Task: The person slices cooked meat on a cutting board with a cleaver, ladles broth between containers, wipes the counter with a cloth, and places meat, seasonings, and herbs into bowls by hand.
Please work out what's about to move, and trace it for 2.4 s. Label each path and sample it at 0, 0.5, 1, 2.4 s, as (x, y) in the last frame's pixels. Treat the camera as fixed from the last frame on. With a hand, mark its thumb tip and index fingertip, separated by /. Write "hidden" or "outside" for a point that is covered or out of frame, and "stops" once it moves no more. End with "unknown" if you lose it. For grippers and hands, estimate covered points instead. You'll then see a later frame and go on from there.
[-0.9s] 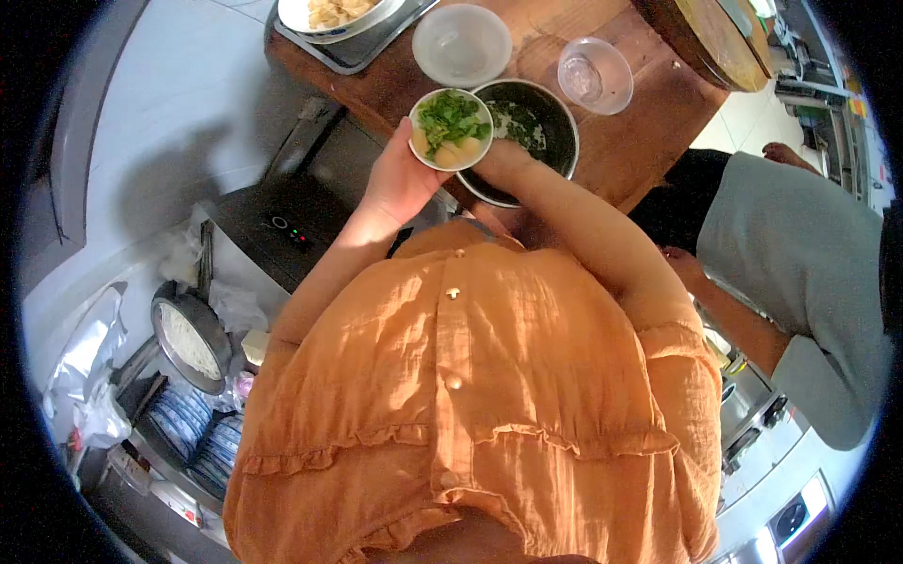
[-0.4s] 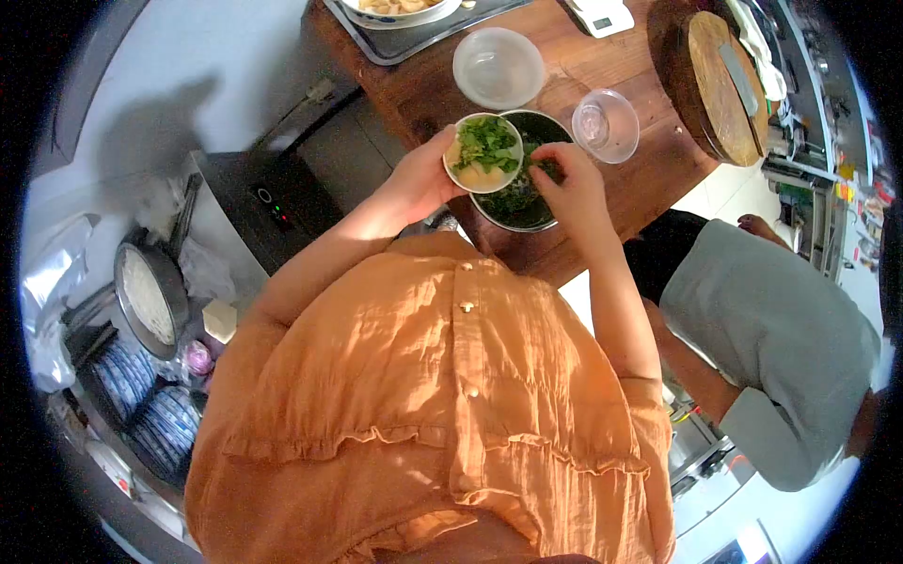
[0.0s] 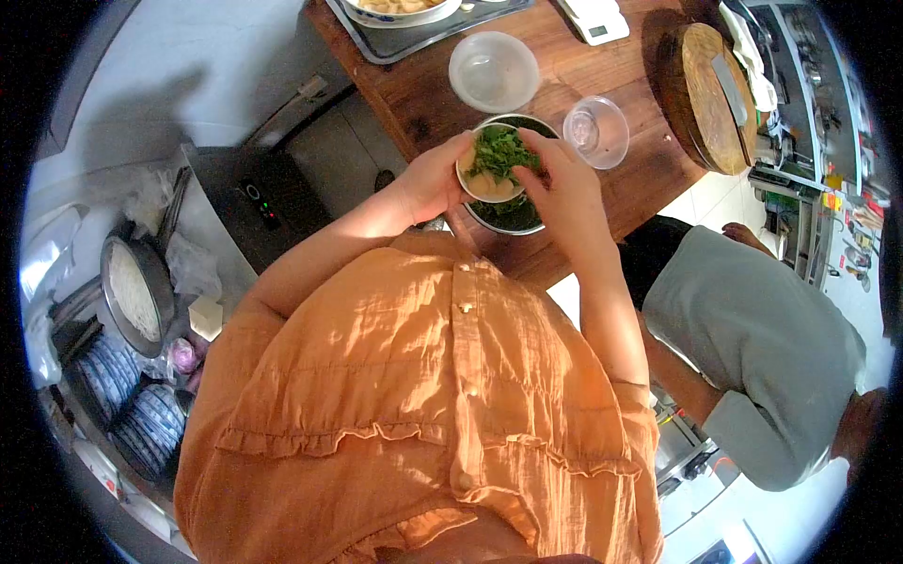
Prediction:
small white bowl of herbs and ginger slices: (492, 164) (496, 169) (481, 145) (494, 157)
left hand: (468, 133)/(497, 139) (472, 140)/(504, 152) (445, 117)/(479, 122) (462, 128)/(496, 133)
right hand: (524, 170)/(526, 140) (541, 162)/(528, 145) (525, 202)/(525, 202) (545, 145)/(538, 134)

